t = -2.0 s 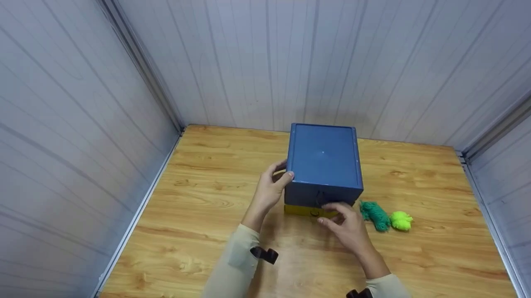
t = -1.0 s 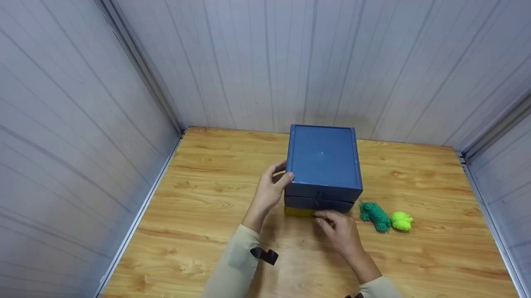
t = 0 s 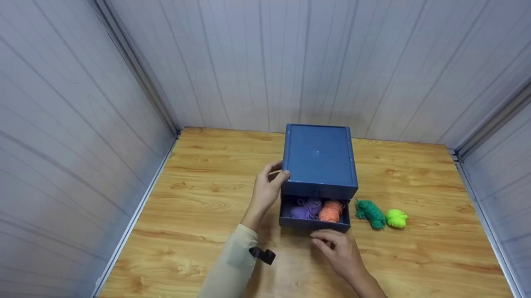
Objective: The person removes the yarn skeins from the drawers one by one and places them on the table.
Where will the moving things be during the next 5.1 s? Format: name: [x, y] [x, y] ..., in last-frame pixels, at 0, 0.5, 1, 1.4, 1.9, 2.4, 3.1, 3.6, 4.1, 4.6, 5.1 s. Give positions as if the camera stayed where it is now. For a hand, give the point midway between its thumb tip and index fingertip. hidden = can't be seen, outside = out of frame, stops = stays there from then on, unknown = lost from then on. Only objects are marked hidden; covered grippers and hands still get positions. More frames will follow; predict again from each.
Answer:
blue plastic drawer: [314, 215] [315, 220] [316, 225] stops
purple yarn skein: [306, 210] [305, 218] [306, 229] [307, 232] [306, 232] [306, 232] [306, 232] [306, 234] [305, 233] [308, 229] [324, 224]
orange yarn skein: [330, 213] [331, 219] [332, 229] [333, 232] stops
right hand: [309, 237] [310, 247] [312, 258] [313, 263] [319, 259] [322, 243] [310, 226] [306, 226] [304, 226] [311, 224] [328, 223]

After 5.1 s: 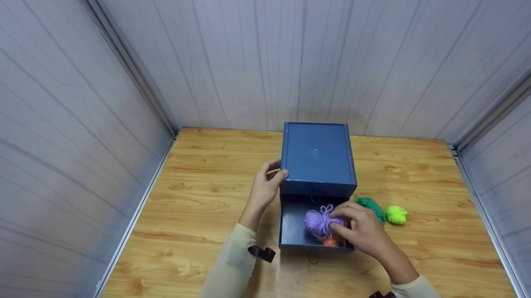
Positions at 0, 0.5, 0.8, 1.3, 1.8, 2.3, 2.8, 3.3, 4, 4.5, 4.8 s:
purple yarn skein: [324, 223] [344, 219] [364, 217] [372, 225] [370, 229] [372, 229] stops
orange yarn skein: [332, 240] [332, 240] [332, 240] [332, 240] [332, 240] [332, 240] [332, 240] [332, 240] [332, 240] [328, 234] [320, 230]
right hand: [328, 221] [349, 218] [367, 216] [374, 224] [373, 226] [375, 226] [376, 223] [362, 217] [331, 227] [326, 230] [319, 230]

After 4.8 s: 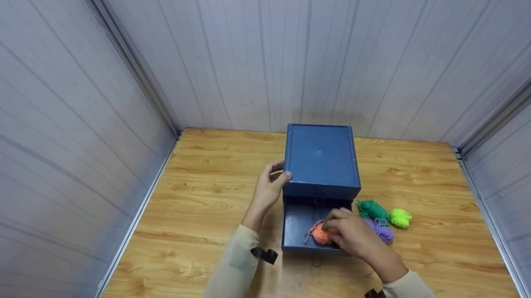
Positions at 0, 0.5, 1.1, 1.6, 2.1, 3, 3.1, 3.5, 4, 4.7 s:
orange yarn skein: [324, 233] [320, 233] [324, 228] [336, 222] [359, 217] [400, 223] [402, 224] [407, 230] [407, 235] [410, 239]
right hand: [322, 232] [316, 230] [320, 225] [332, 219] [355, 212] [395, 219] [398, 220] [403, 227] [403, 232] [402, 232]

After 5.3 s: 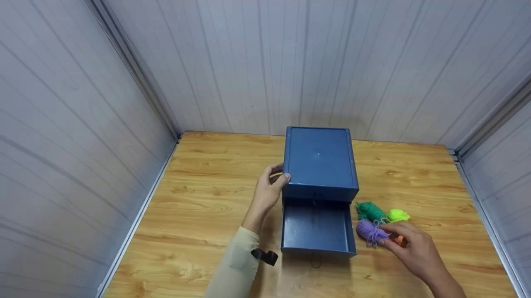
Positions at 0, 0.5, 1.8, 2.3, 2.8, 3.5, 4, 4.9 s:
blue plastic drawer: [317, 228] [317, 228] [317, 228] [318, 228] [319, 222] [318, 214] [318, 210] [317, 205]
right hand: [377, 234] [356, 243] [315, 268] [313, 265] [314, 249] [315, 232] [314, 224] [314, 214]

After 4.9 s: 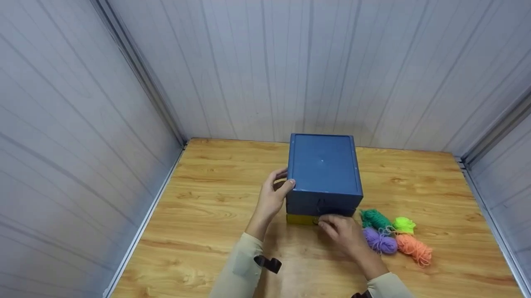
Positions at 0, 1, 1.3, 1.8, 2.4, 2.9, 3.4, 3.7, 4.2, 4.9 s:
yellow plastic drawer: [309, 220] [309, 220] [309, 220] [316, 224] [319, 232] [318, 238] [319, 242] stops
red yarn skein: hidden hidden hidden hidden [333, 228] [333, 240] [333, 250] stops
yellow yarn skein: hidden hidden hidden hidden [310, 228] [309, 238] [309, 248] stops
right hand: [317, 221] [317, 226] [313, 228] [313, 233] [316, 250] [315, 263] [314, 274] [314, 277] [321, 269] [324, 249]

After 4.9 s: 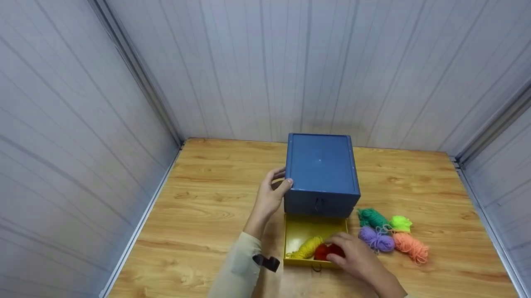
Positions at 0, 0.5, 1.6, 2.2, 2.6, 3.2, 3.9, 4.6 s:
red yarn skein: [328, 252] [324, 252] [326, 245] [344, 238] [359, 243] [368, 252] [368, 254] hidden
right hand: [322, 248] [318, 249] [322, 239] [341, 233] [355, 237] [364, 248] [361, 245] [335, 240]

